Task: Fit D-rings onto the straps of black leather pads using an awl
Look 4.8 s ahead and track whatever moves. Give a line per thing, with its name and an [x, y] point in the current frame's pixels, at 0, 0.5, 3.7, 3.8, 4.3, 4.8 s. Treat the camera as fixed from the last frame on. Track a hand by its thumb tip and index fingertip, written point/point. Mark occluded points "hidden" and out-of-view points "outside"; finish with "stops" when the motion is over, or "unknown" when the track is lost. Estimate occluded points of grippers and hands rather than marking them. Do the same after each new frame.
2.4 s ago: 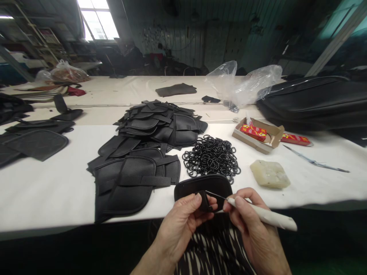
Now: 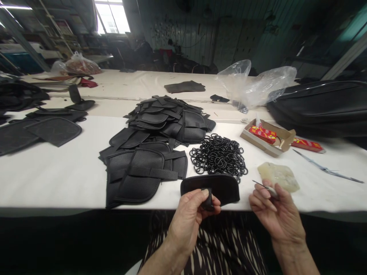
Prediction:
white-handled awl: [271, 191] [269, 193] [267, 194] [270, 197] [283, 210] [300, 226]
black leather pad with strap: [210, 191] [210, 190] [26, 138] stops
black leather pad with strap: [142, 176] [142, 176] [141, 174] [138, 176] [140, 175] [153, 190]
left hand: [209, 190]/[216, 200] [209, 190]/[215, 200] [159, 181]/[167, 180] [158, 181]/[166, 182] [158, 175]/[162, 177] [171, 174]/[163, 180]
right hand: [274, 184]/[268, 186] [272, 185]/[265, 186] [266, 184]/[262, 191] [265, 184]/[260, 189] [266, 194]/[255, 193] [265, 203]/[262, 200]

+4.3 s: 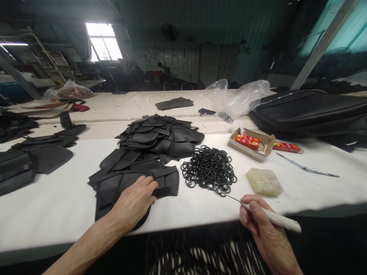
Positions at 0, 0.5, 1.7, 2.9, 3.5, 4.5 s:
white-handled awl: [268, 215] [284, 229] [227, 198] [219, 196] [227, 197] [213, 195]
black leather pad with strap: [132, 197] [144, 211] [194, 216] [196, 218] [195, 219] [193, 219]
black D-ring: hidden hidden hidden [212, 192] [214, 192] [198, 185]
left hand: [150, 195]/[155, 196] [162, 192]/[154, 199] [193, 191]/[192, 200] [194, 191]/[198, 197] [193, 191]/[195, 201] [190, 189]/[192, 202]
right hand: [252, 202]/[243, 202] [251, 210]/[251, 208] [221, 192]/[218, 191] [217, 192]/[210, 191] [218, 191]/[218, 194] [202, 185]/[203, 179]

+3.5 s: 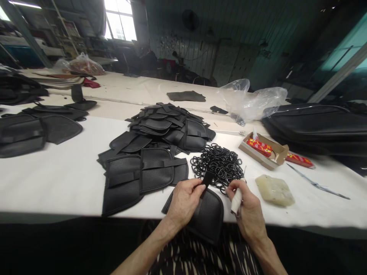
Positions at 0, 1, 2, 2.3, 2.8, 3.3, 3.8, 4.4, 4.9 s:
white-handled awl: [238, 198] [228, 193] [224, 194] [221, 195] [221, 196] [221, 197] [222, 199] [223, 200] [220, 204]
black D-ring: [224, 190] [212, 181] [212, 180] [211, 182] [211, 181] [211, 182] [211, 182] [210, 184] [209, 187]
left hand: [204, 186]/[205, 196] [202, 183]/[202, 196] [202, 184]/[204, 196] [202, 184]/[204, 196] [203, 184]/[205, 197] [202, 185]/[204, 198] [204, 181]/[196, 198] [203, 183]/[203, 198] [203, 183]/[206, 196]
right hand: [229, 190]/[228, 193] [217, 181]/[218, 176] [220, 184]/[214, 185] [217, 188]/[209, 185] [217, 189]/[210, 187] [219, 190]/[210, 188] [218, 191]/[211, 190] [219, 189]/[214, 199] [217, 197]/[209, 195]

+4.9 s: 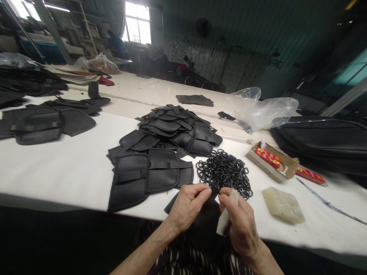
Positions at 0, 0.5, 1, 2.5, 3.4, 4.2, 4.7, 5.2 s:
white-handled awl: [227, 212] [228, 211] [229, 209] [232, 210] [228, 211] [249, 192] [248, 197] [250, 202]
black D-ring: [217, 193] [218, 191] [217, 192] [219, 190] [216, 191] [226, 190] [223, 198] [222, 202]
left hand: [210, 189]/[212, 202] [210, 192]/[213, 189] [214, 190]/[219, 181] [213, 189]/[216, 192] [213, 194]/[216, 188] [214, 196]/[222, 193] [213, 199]/[220, 200] [214, 203]/[220, 203]
right hand: [225, 205]/[216, 201] [225, 201]/[217, 201] [227, 199]/[219, 202] [229, 201]/[219, 198] [224, 201]/[216, 200] [231, 185]/[237, 187] [228, 195]/[234, 194] [229, 200]/[235, 199]

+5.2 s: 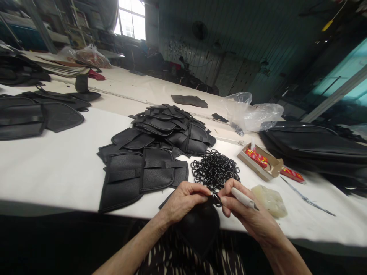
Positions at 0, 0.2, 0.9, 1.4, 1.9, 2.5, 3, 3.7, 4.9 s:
white-handled awl: [242, 198] [241, 198] [231, 212] [226, 211] [232, 198] [212, 245] [225, 236] [215, 243] [221, 239]
black leather pad with strap: [200, 224] [199, 223] [200, 223] [201, 226] [208, 211] [201, 207] [198, 210] [193, 219] [193, 221]
left hand: [208, 200]/[214, 200] [209, 200]/[215, 201] [209, 195]/[213, 193] [206, 194]/[212, 194] [196, 191]/[208, 208] [207, 203]/[208, 209] [203, 207]/[211, 212] [197, 220]/[206, 232] [201, 221]/[208, 237]
right hand: [223, 197]/[228, 195] [222, 199]/[227, 198] [215, 201]/[220, 202] [216, 195]/[218, 203] [221, 190]/[222, 196] [208, 232]/[198, 240] [216, 219]/[212, 221] [204, 229]/[202, 230] [207, 222]/[207, 225]

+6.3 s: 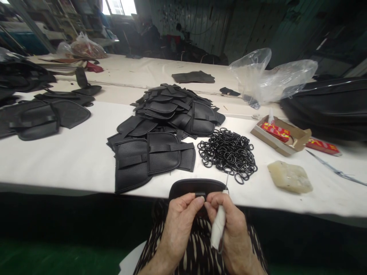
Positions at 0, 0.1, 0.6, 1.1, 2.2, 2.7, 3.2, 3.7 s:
left hand: [205, 198]/[208, 209] [205, 198]/[208, 209] [204, 199]/[207, 210] [206, 200]/[206, 214] [199, 199]/[202, 216] [199, 199]/[204, 211] [200, 200]/[211, 202] [201, 202]/[209, 197]
right hand: [209, 206]/[208, 210] [209, 206]/[208, 210] [208, 208]/[208, 212] [210, 208]/[207, 211] [211, 210]/[207, 208] [213, 215]/[204, 212] [211, 209]/[207, 211] [212, 207]/[210, 218]

